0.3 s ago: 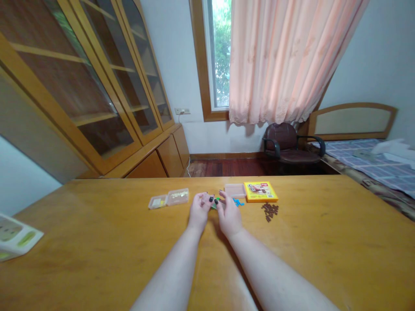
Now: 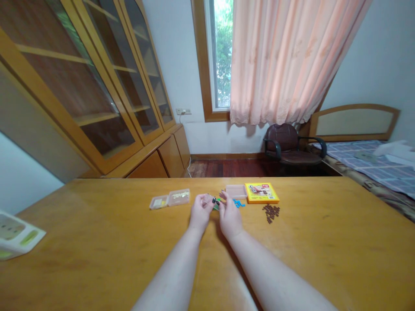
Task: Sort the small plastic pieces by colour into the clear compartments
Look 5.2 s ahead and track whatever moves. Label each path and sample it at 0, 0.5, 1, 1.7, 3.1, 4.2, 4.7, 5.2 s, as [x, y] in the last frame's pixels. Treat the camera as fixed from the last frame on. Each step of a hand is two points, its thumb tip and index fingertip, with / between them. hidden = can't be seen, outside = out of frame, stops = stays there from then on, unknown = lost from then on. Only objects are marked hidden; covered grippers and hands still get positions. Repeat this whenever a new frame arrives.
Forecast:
clear hinged plastic box: [214, 202] [214, 202] [214, 202] [218, 201] [226, 192] [242, 185] [235, 190] [225, 197]
small green plastic pieces: [216, 206] [216, 206] [216, 206] [216, 206] [216, 206] [206, 202] [210, 205] [210, 206]
left hand: [214, 199]/[208, 197] [214, 199]/[207, 196] [214, 199]/[208, 198] [215, 201]/[209, 196] [213, 199]/[209, 187] [221, 208]/[218, 199] [203, 201]/[206, 197] [204, 202]/[204, 201]
right hand: [220, 202]/[220, 192] [219, 202]/[219, 193] [221, 201]/[225, 189] [225, 197]/[229, 188] [232, 192]/[228, 191] [247, 189]/[241, 187] [240, 186]/[236, 190] [232, 194]/[227, 195]

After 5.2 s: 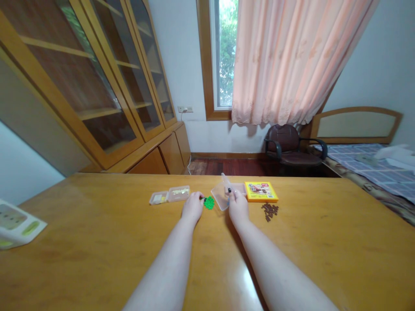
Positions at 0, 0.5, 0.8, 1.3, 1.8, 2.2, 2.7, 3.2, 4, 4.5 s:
left hand: [203, 199]/[204, 198] [210, 195]/[212, 195] [205, 193]/[207, 189] [203, 200]/[201, 198] [204, 200]/[203, 201] [203, 194]/[203, 195] [204, 201]/[202, 201] [204, 201]/[202, 201] [209, 203]/[205, 204] [206, 194]/[205, 197]

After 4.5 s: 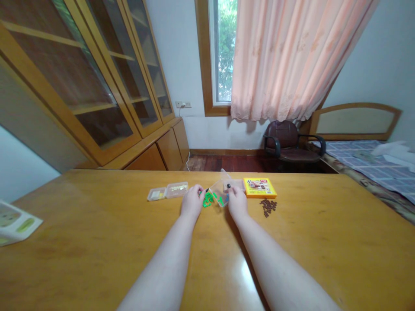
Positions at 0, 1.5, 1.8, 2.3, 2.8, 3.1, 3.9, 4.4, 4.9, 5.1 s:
small green plastic pieces: [208, 199] [211, 200] [210, 200] [212, 198] [209, 199] [210, 200] [210, 200] [210, 200] [218, 196] [218, 196]
left hand: [205, 191]/[204, 193] [206, 199]/[207, 197] [206, 198]/[206, 199] [205, 190]/[207, 187] [209, 200]/[204, 199] [209, 200]/[204, 201] [206, 190]/[203, 193] [203, 195]/[196, 194] [220, 207]/[221, 197] [218, 205]/[222, 200]

